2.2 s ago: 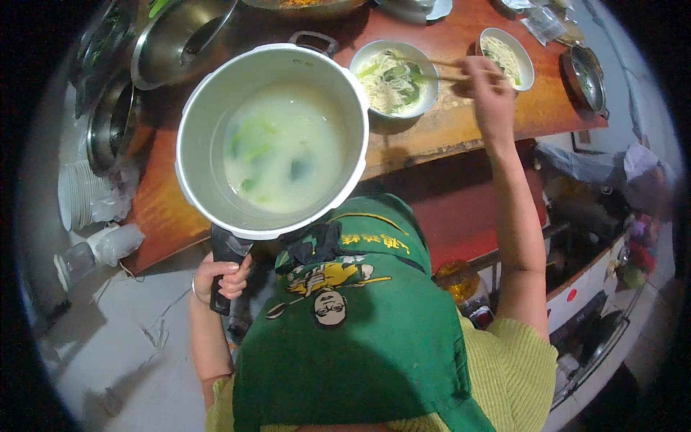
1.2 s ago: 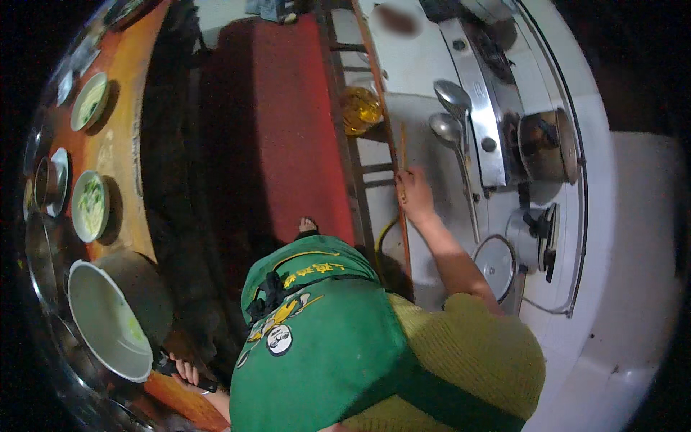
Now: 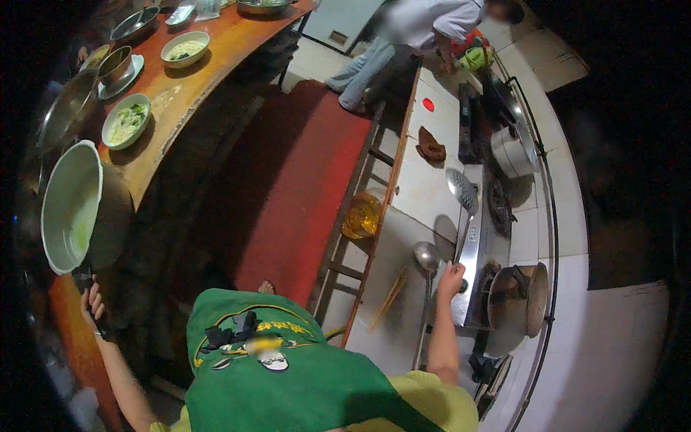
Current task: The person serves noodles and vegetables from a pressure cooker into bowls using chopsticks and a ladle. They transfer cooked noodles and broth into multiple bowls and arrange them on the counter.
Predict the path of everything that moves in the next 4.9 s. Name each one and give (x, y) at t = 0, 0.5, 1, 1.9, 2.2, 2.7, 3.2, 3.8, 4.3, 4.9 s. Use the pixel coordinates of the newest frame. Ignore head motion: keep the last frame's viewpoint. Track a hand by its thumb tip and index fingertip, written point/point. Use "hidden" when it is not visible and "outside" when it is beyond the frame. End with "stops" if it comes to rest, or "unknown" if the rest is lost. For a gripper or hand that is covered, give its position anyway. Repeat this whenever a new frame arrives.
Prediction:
pressure cooker pot with black handle: (82, 210) (64, 209) (70, 188) (87, 182) (85, 184) (85, 190) (71, 184) (78, 170) stops
perforated metal skimmer: (466, 225) (227, 76) (94, 150) (131, 159) (137, 173) (127, 175) (140, 158) (151, 103) (168, 85) (100, 136)
left hand: (86, 289)/(91, 278) (72, 280)/(77, 281) (72, 258)/(71, 267) (84, 245)/(89, 252) (83, 240)/(88, 246) (90, 255)/(88, 264) (75, 244)/(75, 250) (77, 228)/(82, 232) (75, 233)/(82, 233) (82, 229)/(82, 236)
right hand: (449, 263)/(455, 263) (258, 116)/(256, 110) (110, 109)/(102, 109) (131, 111)/(138, 109) (132, 127)/(146, 127) (127, 127)/(141, 132) (144, 116)/(154, 125) (170, 72)/(174, 88) (195, 86)/(192, 80) (114, 89)/(101, 99)

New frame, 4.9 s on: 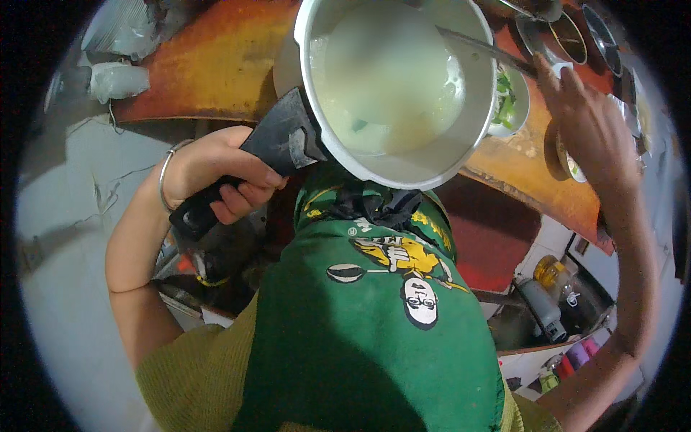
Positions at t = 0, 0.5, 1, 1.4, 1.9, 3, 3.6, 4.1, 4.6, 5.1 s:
pressure cooker pot with black handle: (391, 80) (387, 100) (386, 107) (388, 96) (384, 77) (397, 65) (394, 67) (385, 71) (367, 91) (381, 87)
perforated metal skimmer: (470, 41) (464, 68) (423, 140) (420, 144) (453, 151) (561, 145) (549, 147) (554, 147) (452, 45) (449, 53)
left hand: (275, 183)/(264, 183) (284, 214)/(263, 215) (289, 235)/(278, 233) (292, 220)/(261, 224) (276, 195)/(274, 199) (270, 174)/(274, 176) (268, 176)/(272, 177) (279, 187)/(268, 189) (284, 195)/(257, 194) (284, 196)/(256, 198)
right hand: (559, 99)/(542, 64) (547, 96)/(541, 85) (493, 181)/(484, 196) (491, 206)/(471, 225) (514, 232)/(488, 246) (585, 253)/(556, 251) (536, 225)/(542, 213) (542, 238)/(553, 216) (568, 122)/(547, 68) (553, 65)/(538, 53)

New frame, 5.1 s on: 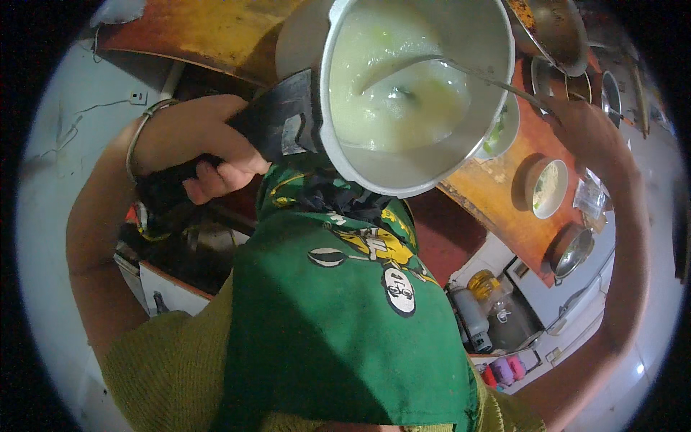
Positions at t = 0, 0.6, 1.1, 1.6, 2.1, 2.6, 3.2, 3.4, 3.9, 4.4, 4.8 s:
pressure cooker pot with black handle: (406, 82) (400, 78) (404, 76) (414, 69) (423, 67) (423, 62) (422, 69) (425, 75) (441, 82) (458, 97) (446, 97)
perforated metal skimmer: (464, 68) (426, 119) (422, 130) (480, 149) (460, 161) (554, 176) (526, 183) (522, 186) (525, 108) (504, 80) (474, 112)
left hand: (262, 168)/(229, 163) (262, 169)/(231, 166) (262, 165)/(240, 165) (255, 155)/(253, 159) (267, 146)/(261, 148) (256, 131)/(261, 137) (233, 138)/(249, 139) (235, 141)/(248, 141) (294, 149)/(281, 149) (307, 172)/(275, 164) (291, 185)/(263, 180)
right hand: (559, 117)/(550, 101) (494, 172)/(479, 173) (486, 199)/(460, 205) (526, 251)/(493, 250) (500, 250)/(470, 252) (557, 289)/(532, 276) (496, 250)/(502, 244) (485, 255)/(500, 244) (544, 219)/(562, 189) (570, 143)/(564, 118) (536, 168)/(531, 163)

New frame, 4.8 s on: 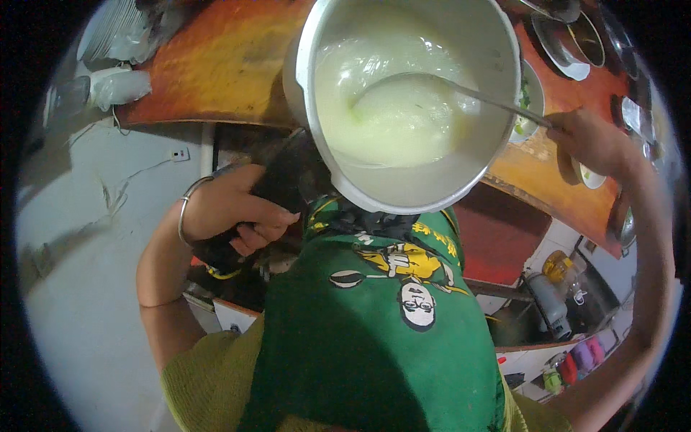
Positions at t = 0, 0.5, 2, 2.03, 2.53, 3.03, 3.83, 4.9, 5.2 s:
pressure cooker pot with black handle: (404, 97) (398, 96) (377, 76) (378, 76) (395, 71) (432, 65) (442, 62) stops
pair of long wooden chopsticks: hidden hidden hidden hidden hidden hidden hidden (348, 350) (406, 344)
perforated metal skimmer: (470, 93) (426, 129) (611, 190) (613, 190) (587, 174) (472, 99) (478, 155) stops
left hand: (293, 222)/(270, 223) (299, 216)/(274, 218) (241, 170)/(256, 169) (241, 170)/(255, 169) (257, 165)/(269, 166) (267, 97)/(300, 142) (514, 213)/(512, 212) (518, 192)/(517, 192) (500, 165)/(497, 168)
right hand: (554, 130)/(549, 125) (503, 176)/(486, 186) (591, 294)/(572, 276) (592, 294)/(576, 276) (547, 248)/(557, 236) (492, 198)/(511, 175) (499, 307)/(499, 298) (330, 348)/(331, 354) (357, 339)/(362, 346)

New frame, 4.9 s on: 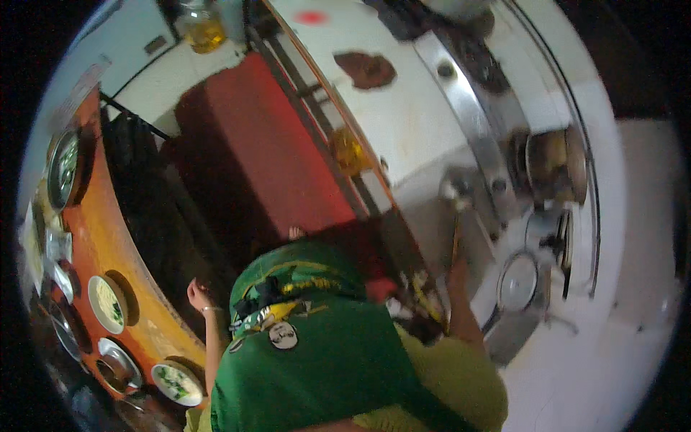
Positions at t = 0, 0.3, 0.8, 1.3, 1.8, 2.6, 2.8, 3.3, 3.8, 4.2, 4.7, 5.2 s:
pair of long wooden chopsticks: (455, 243) (407, 208) (286, 133) (326, 289) outside (425, 310) (465, 307) (460, 290) (482, 321) (469, 341) outside outside
perforated metal skimmer: outside outside outside outside outside (396, 292) (462, 278) (463, 267) (470, 278) (470, 278) (470, 278) hidden
pressure cooker lid with black handle: (518, 283) (518, 283) (518, 283) (518, 283) (518, 283) (518, 283) (518, 283) (518, 283) (518, 283) (514, 289) (511, 286) (484, 308)
left hand: (197, 282)/(199, 280) (206, 309)/(209, 308) (260, 350)/(263, 348) (273, 365)/(273, 361) outside outside outside (325, 392)/(332, 378) (463, 354)/(464, 344) (468, 360)/(469, 358) outside/(400, 428) outside
right hand: (459, 269)/(466, 262) (435, 252)/(442, 236) (305, 161)/(309, 151) (328, 303)/(334, 298) (245, 428)/(233, 431) (430, 337)/(433, 324) (459, 324)/(466, 315) (461, 303)/(467, 299) (476, 334)/(470, 336) (488, 322)/(495, 317) (498, 313)/(494, 312) (466, 357)/(462, 362)

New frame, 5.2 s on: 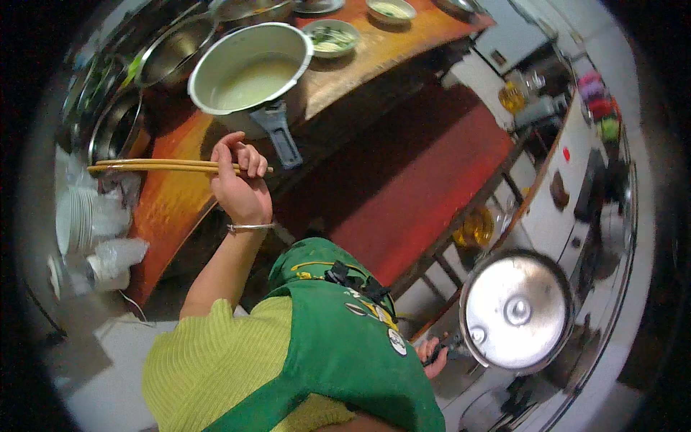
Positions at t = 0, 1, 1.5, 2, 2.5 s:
pair of long wooden chopsticks: (178, 165) (250, 162) (247, 164) (240, 165) (339, 70)
pressure cooker lid with black handle: (517, 311) (249, 67) (252, 70) (239, 65) (291, 25)
left hand: (222, 145)/(241, 137) (280, 161)/(294, 156) (280, 162)/(293, 169) (282, 166)/(288, 173) (360, 112)/(363, 127)
right hand: (444, 349)/(430, 352) (330, 106)/(334, 78) (343, 109)/(348, 86) (325, 119)/(339, 109) (380, 116)/(358, 96)

